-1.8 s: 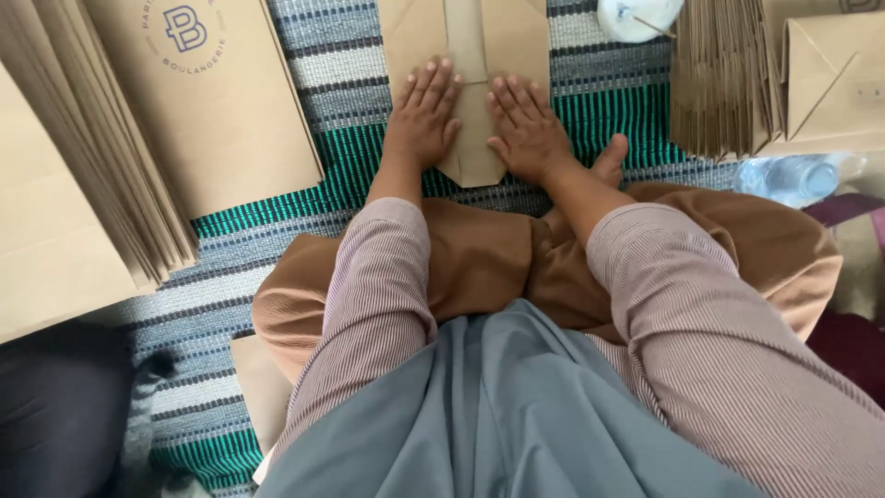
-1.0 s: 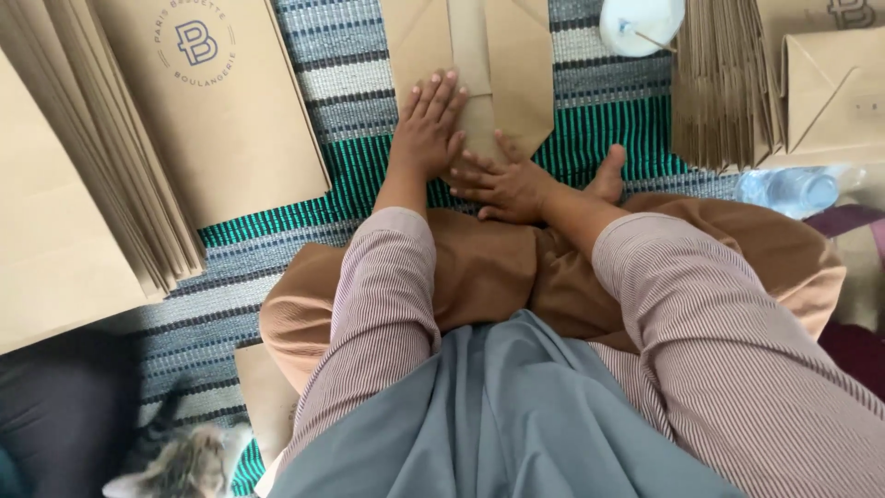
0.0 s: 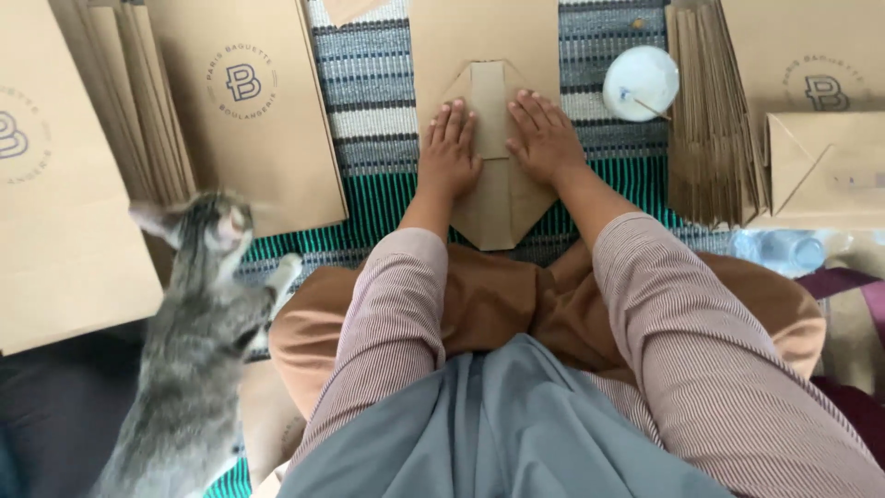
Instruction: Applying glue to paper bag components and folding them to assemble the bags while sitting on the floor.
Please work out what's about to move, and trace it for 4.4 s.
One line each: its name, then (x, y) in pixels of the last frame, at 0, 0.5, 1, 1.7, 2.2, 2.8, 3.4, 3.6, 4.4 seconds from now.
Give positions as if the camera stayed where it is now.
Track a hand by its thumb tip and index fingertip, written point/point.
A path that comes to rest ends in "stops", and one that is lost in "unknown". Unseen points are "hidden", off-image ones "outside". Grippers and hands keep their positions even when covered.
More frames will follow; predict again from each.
brown paper bag with folded bottom: (487, 118) (501, 152) (507, 167) (506, 176) (507, 163) (509, 162) (502, 144) (504, 143) (526, 136)
thin glue applicator stick: (650, 108) (650, 108) (650, 108) (650, 108) (650, 108) (650, 108) (626, 87) (632, 74) (622, 84)
left hand: (479, 153)/(473, 111) (455, 199)/(458, 180) (485, 228)/(482, 209) (495, 234)/(492, 215) (496, 230)/(489, 214) (466, 208)/(448, 174) (449, 172)/(426, 163) (447, 173)/(419, 158) (459, 175)/(451, 161)
right hand: (507, 140)/(511, 102) (529, 172)/(532, 159) (536, 208)/(543, 186) (592, 211)/(592, 192) (587, 203)/(589, 182) (620, 140)/(622, 121) (637, 107)/(640, 99) (649, 92)/(640, 74) (635, 80)/(625, 82)

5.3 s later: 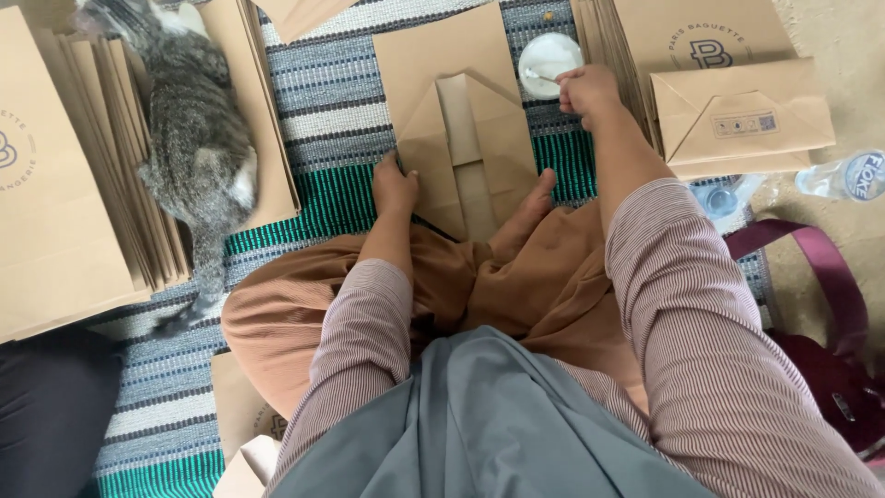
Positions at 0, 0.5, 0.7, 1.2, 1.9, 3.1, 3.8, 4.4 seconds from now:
thin glue applicator stick: (545, 77) (556, 69) (556, 52) (570, 86) (454, 88) (525, 83) (509, 90) (435, 159)
rectangular brown cardboard insert: hidden hidden hidden hidden outside (433, 144) (456, 138) (469, 128)
left hand: (411, 171)/(400, 155) (425, 181)/(432, 150) (427, 181)/(432, 150) (437, 170)/(431, 149) (322, 51)/(306, 15) (422, 213)/(430, 214) (448, 225)/(443, 194) (460, 224)/(446, 196)
right hand: (565, 86)/(553, 83) (580, 70)/(562, 72) (581, 53)/(561, 54) (581, 86)/(577, 85) (455, 93)/(454, 92) (521, 84)/(537, 92) (528, 104)/(516, 100) (465, 160)/(463, 168)

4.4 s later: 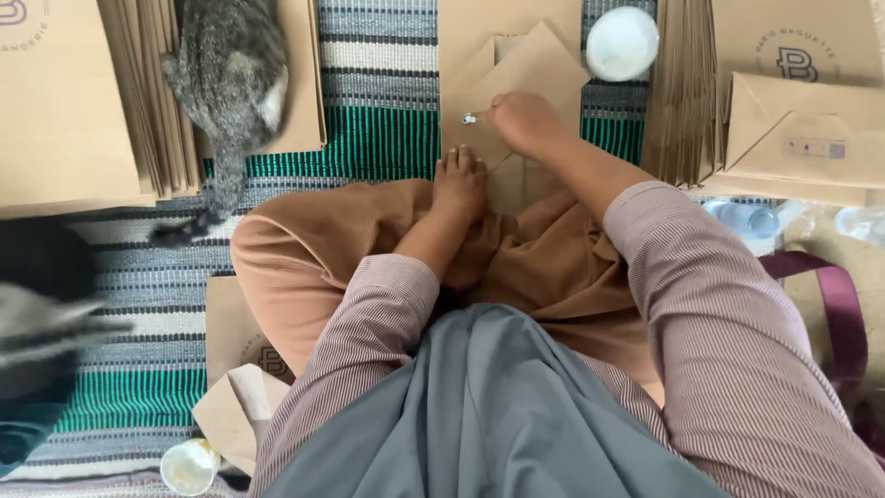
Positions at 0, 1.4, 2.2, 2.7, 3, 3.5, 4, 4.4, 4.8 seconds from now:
thin glue applicator stick: (478, 116) (602, 54) (511, 88) (515, 99) (518, 103) (602, 57) (581, 50) (558, 84) (549, 72)
right hand: (509, 124)/(504, 132) (625, 75)/(616, 52) (542, 94)/(529, 94) (549, 101)/(534, 106) (551, 104)/(545, 113) (622, 77)/(614, 52) (604, 45)/(588, 51) (591, 90)/(585, 97) (580, 80)/(556, 71)

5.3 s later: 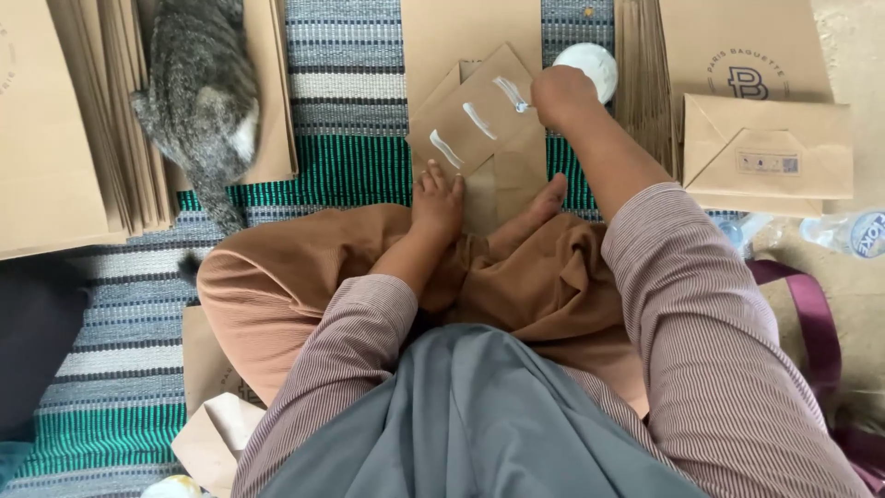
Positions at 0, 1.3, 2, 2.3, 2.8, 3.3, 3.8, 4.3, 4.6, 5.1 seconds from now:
thin glue applicator stick: (528, 107) (608, 90) stops
rectangular brown cardboard insert: (478, 116) (483, 113) (545, 127) (536, 134) (518, 145) (504, 144) (489, 143) stops
left hand: (457, 212)/(458, 174) (463, 210)/(451, 168) (467, 175)/(419, 139) (463, 165)/(417, 128) (441, 151)/(420, 122) (433, 148)/(418, 123) (437, 149)/(427, 119) (447, 148)/(428, 126) stops
right hand: (559, 109)/(555, 118) (544, 111)/(540, 112) (623, 129)/(613, 113) (609, 150)/(598, 148) (584, 159)/(581, 160) (571, 157)/(566, 155) (557, 154)/(558, 164) (556, 161)/(558, 169) (557, 163)/(555, 166) (561, 157)/(557, 165)

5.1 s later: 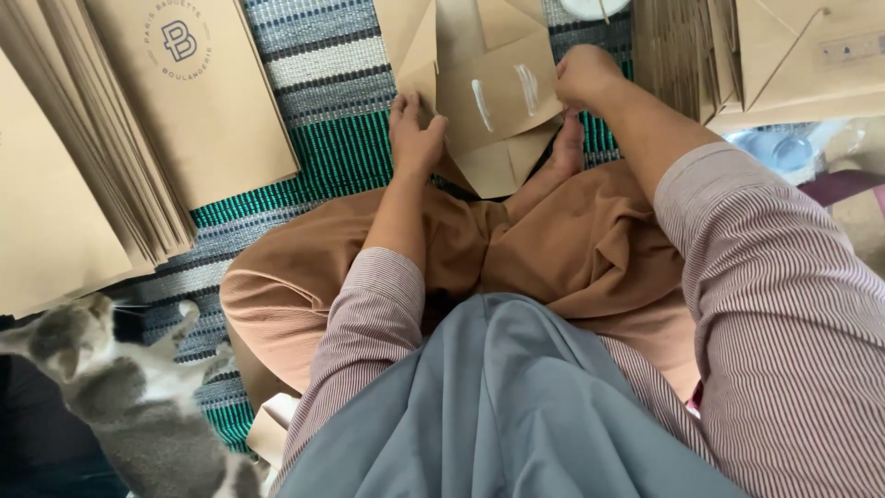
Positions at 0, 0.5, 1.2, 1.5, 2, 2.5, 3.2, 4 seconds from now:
left hand: (437, 116)/(413, 95) (439, 117)/(413, 95) (441, 115)/(413, 94) (443, 115)/(415, 95) (443, 115)/(415, 95) (446, 116)/(415, 94) (466, 116)/(422, 95) (459, 109)/(433, 92)
right hand: (566, 96)/(562, 106) (568, 100)/(564, 73) stops

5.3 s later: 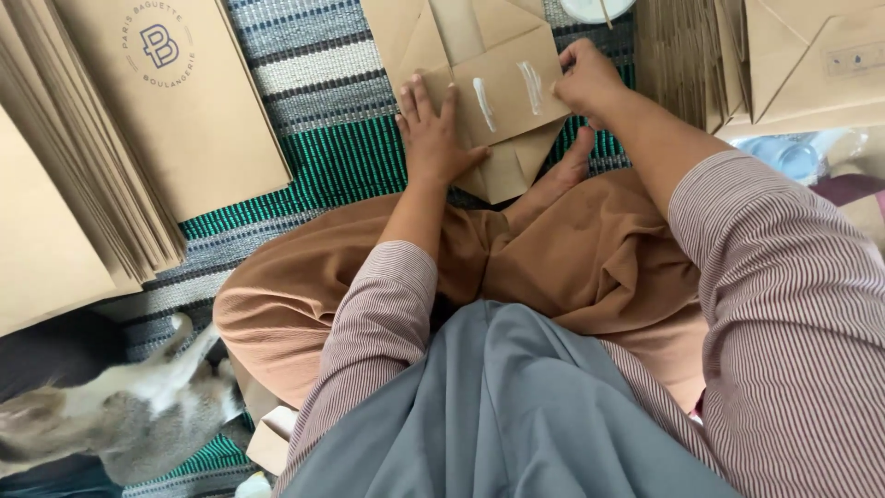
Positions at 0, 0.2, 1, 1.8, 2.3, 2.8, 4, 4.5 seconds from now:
left hand: (488, 152)/(450, 83) (484, 145)/(451, 84) (485, 152)/(453, 87) (481, 136)/(456, 87) (480, 137)/(456, 89) (485, 134)/(447, 75) (485, 141)/(468, 64) (487, 139)/(492, 66)
right hand: (557, 85)/(561, 69) (551, 85)/(560, 67) (550, 86)/(557, 69) (559, 83)/(557, 70) (561, 82)/(561, 69) (557, 81)/(564, 67) (530, 86)/(517, 85) (563, 62)/(544, 63)

